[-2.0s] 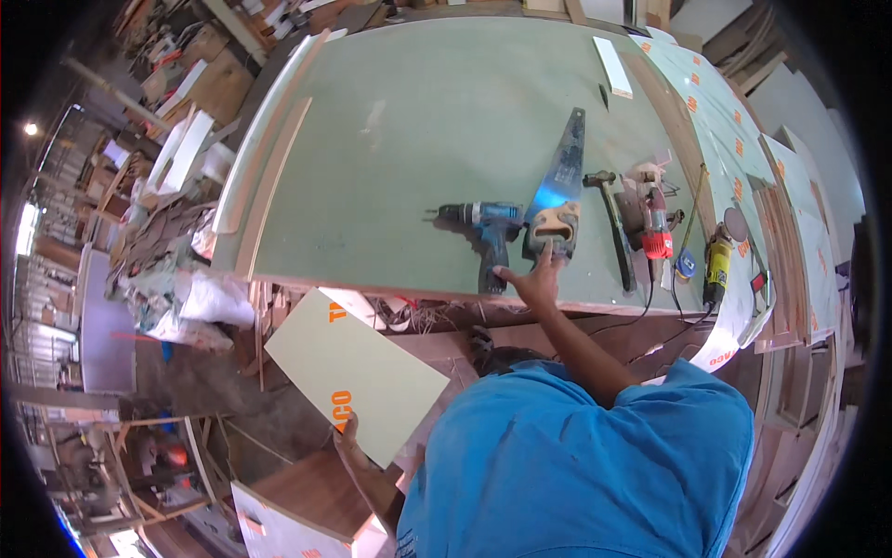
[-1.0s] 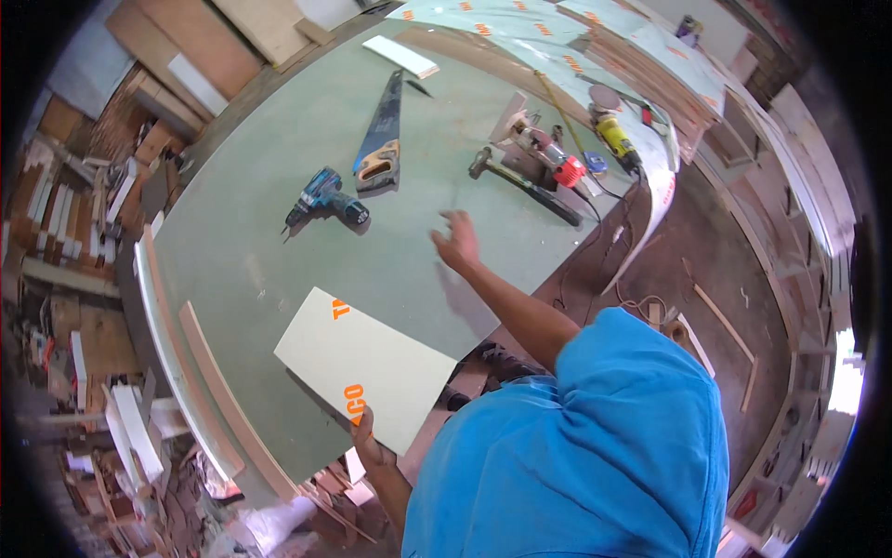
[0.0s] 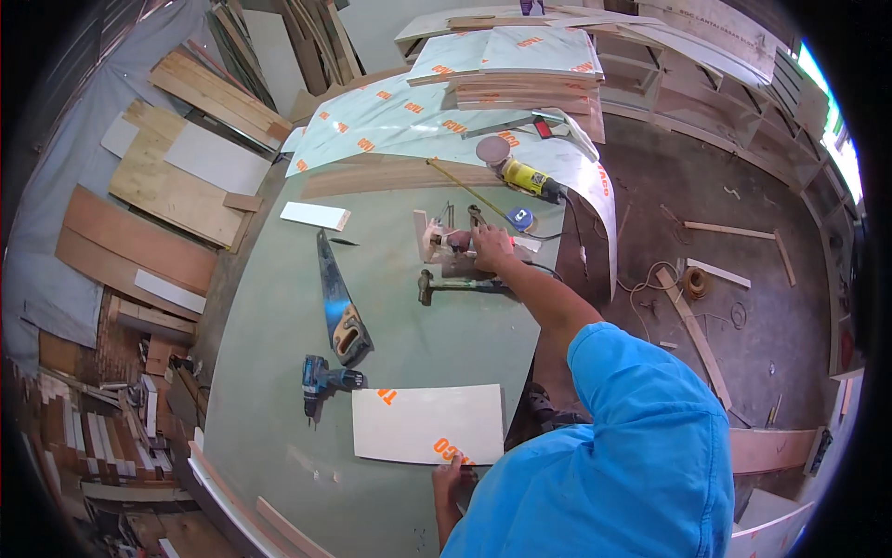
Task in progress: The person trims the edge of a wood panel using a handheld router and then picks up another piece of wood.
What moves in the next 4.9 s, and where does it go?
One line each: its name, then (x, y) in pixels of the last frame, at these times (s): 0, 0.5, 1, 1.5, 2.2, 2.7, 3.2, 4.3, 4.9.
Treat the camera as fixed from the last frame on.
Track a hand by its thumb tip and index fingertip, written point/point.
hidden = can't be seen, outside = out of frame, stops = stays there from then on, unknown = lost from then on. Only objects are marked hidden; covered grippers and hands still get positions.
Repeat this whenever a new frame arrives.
white laminated wood panel with orange lettering: (428, 424) (425, 425) (429, 431) (429, 431) (429, 431) (429, 431) (429, 431) (431, 424) (473, 415)
red handheld router: (464, 241) (532, 348) (583, 521) (601, 536) outside outside outside (577, 546) (575, 498)
left hand: (456, 453)/(464, 462) (497, 428)/(476, 411) (585, 526)/(602, 504) (592, 528)/(580, 504) (577, 540)/(568, 536) outside/(588, 555) (565, 539)/(567, 535) (442, 390)/(416, 373) (509, 379)/(477, 363)
right hand: (479, 259)/(477, 232) (550, 376)/(562, 350) (585, 540)/(602, 520) (630, 536)/(637, 532) outside/(576, 546) outside outside/(541, 556) (553, 547)/(574, 527) (556, 488)/(573, 478)

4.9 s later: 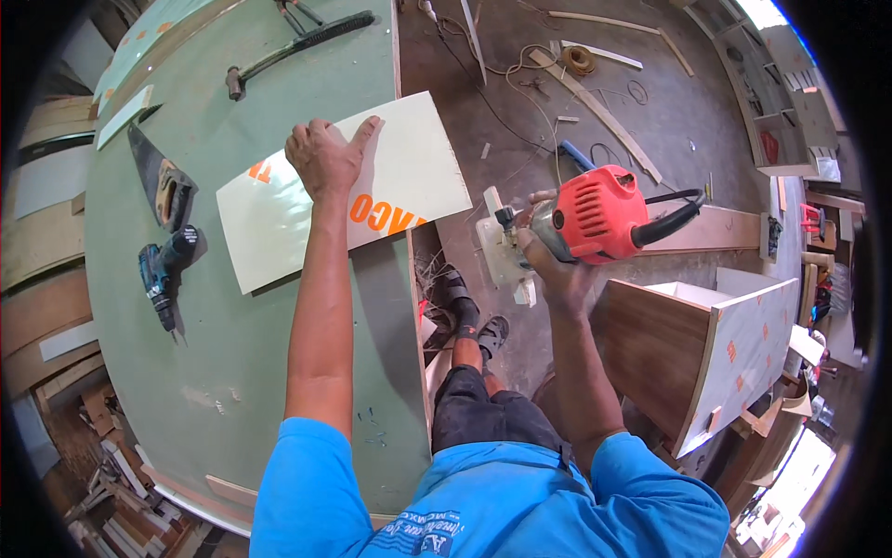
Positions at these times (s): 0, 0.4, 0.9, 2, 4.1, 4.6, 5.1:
red handheld router: (574, 226) (530, 224) (522, 230) (518, 199) (449, 60) (444, 41) (434, 35)
right hand: (528, 234)/(545, 205) (473, 234)/(495, 190) (459, 235)/(483, 190) (455, 206)/(484, 162) (409, 74)/(432, 54) (403, 55)/(429, 31) (392, 47)/(421, 23)

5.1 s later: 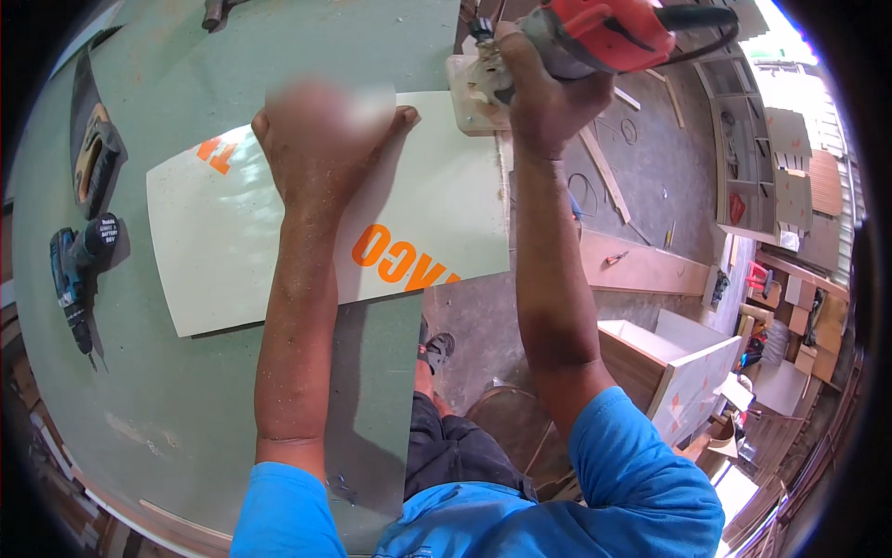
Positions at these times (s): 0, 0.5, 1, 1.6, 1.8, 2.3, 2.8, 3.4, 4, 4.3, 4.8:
white laminated wood panel with orange lettering: (332, 206) (326, 205) (163, 328) (303, 254) (356, 211) (380, 198) (410, 153) (418, 162) stops
red handheld router: (574, 42) (708, 193) (685, 343) (684, 375) (666, 395) (620, 371) (598, 370) (574, 359) (583, 336) (589, 315) (603, 256)
left hand: (409, 121)/(342, 109) (376, 112)/(318, 112) (151, 16)/(106, 103) (425, 186)/(372, 180) (480, 232)/(457, 215) (334, 139)/(256, 145) (378, 69)/(308, 83) (383, 66)/(314, 82) (387, 71)/(320, 87) (386, 75)/(333, 98) (390, 80)/(337, 103)
right hand: (505, 26)/(559, 16) (672, 159)/(687, 164) (664, 336)/(674, 319) (659, 376)/(674, 358) (635, 399)/(657, 378) (576, 380)/(608, 350) (542, 365)/(582, 333) (506, 338)/(549, 303) (508, 316)/(553, 279) (513, 300)/(557, 261) (520, 244)/(570, 211)

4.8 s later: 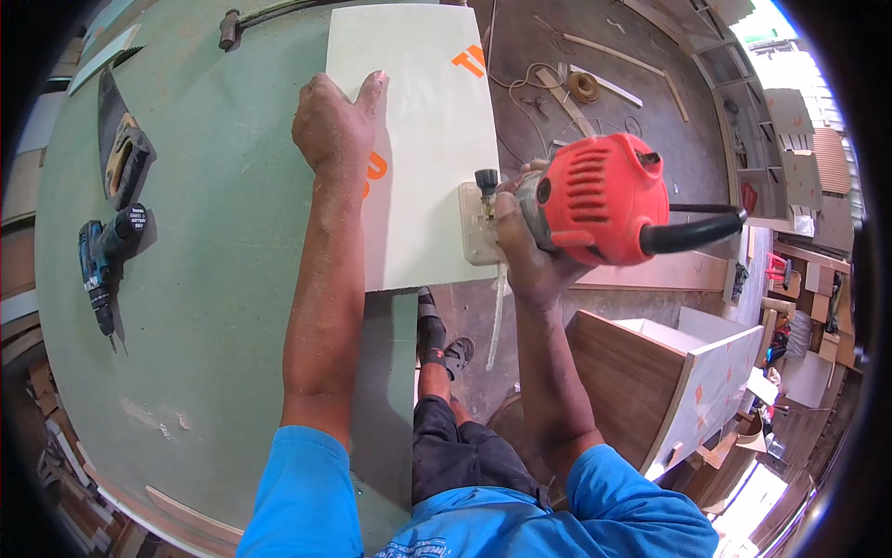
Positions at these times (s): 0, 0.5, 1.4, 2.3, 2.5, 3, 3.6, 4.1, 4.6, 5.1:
red handheld router: (578, 205) (569, 119) (541, 26) outside outside outside outside outside stops
right hand: (499, 202)/(540, 167) (498, 125)/(548, 98) (485, 27)/(534, 13) outside outside outside outside outside stops

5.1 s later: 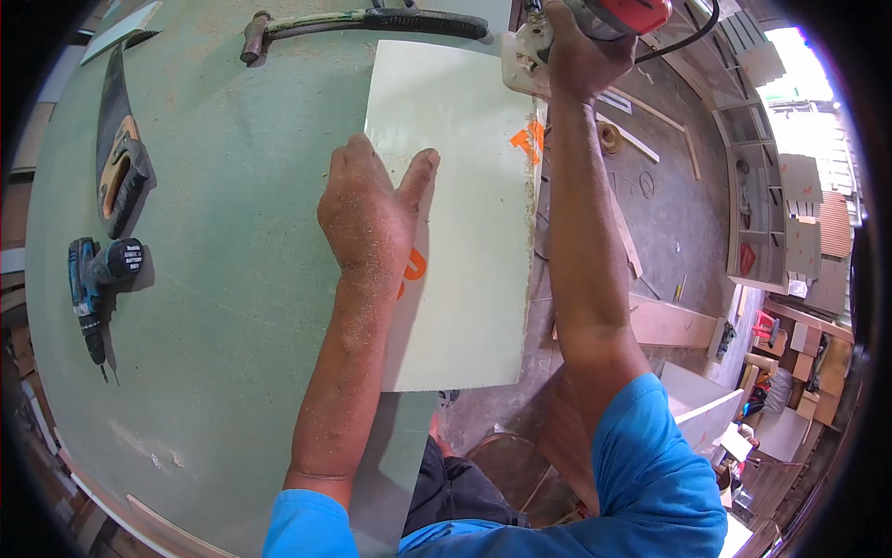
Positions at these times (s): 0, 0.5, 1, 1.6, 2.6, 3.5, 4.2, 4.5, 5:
white laminated wood panel with orange lettering: (449, 218) (449, 224) (387, 213) (389, 222) (386, 224) (387, 227) stops
red handheld router: (606, 20) (720, 111) (678, 352) (645, 328) (649, 288) (648, 164) (638, 115) (637, 107) (630, 91)
left hand: (433, 163)/(374, 165) (415, 142)/(370, 163) (450, 138)/(398, 127) (471, 136)/(424, 132) (480, 136)/(428, 135) (483, 137)/(429, 135) (480, 139)/(432, 136) (479, 139)/(432, 136) (483, 151)/(436, 144)
right hand: outside (669, 87)/(701, 89) (643, 343)/(670, 323) (581, 323)/(624, 287) (584, 279)/(637, 249) (586, 152)/(632, 139) (581, 90)/(623, 83) (577, 82)/(621, 75) (577, 78)/(614, 69)

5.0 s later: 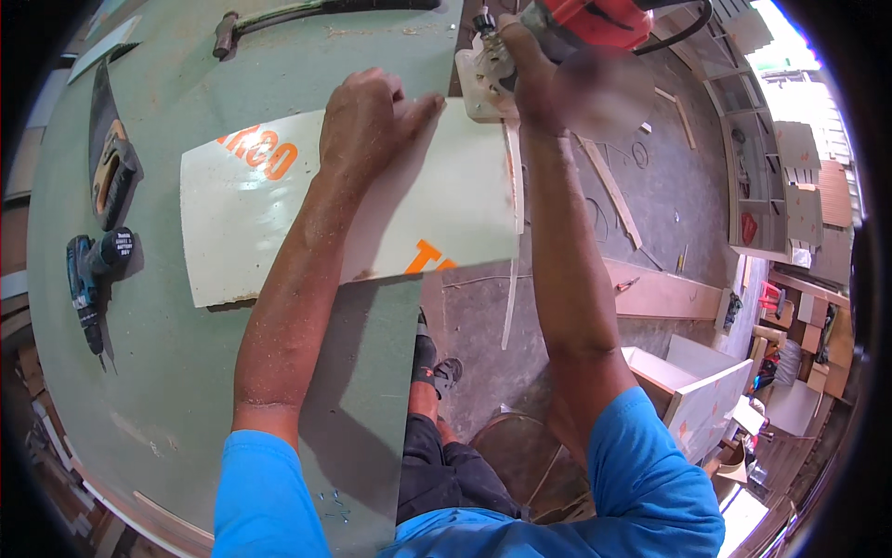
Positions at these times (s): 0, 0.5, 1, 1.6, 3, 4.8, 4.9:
white laminated wood panel with orange lettering: (351, 195) (349, 223) (401, 188) (419, 181) stops
red handheld router: (571, 28) (713, 293) (644, 358) (566, 390) (571, 344) (572, 53) (571, 49)
left hand: (440, 109)/(395, 109) (453, 199)/(439, 180) (382, 133)/(310, 98) (402, 97)/(330, 96) (411, 103)/(333, 96) (412, 106)/(341, 100) (412, 106)/(342, 101)
right hand: (514, 22)/(553, 11) (678, 274)/(696, 251) (594, 359)/(628, 330) (499, 370)/(545, 337) (488, 317)/(541, 282) (500, 37)/(563, 29) (498, 29)/(561, 21)

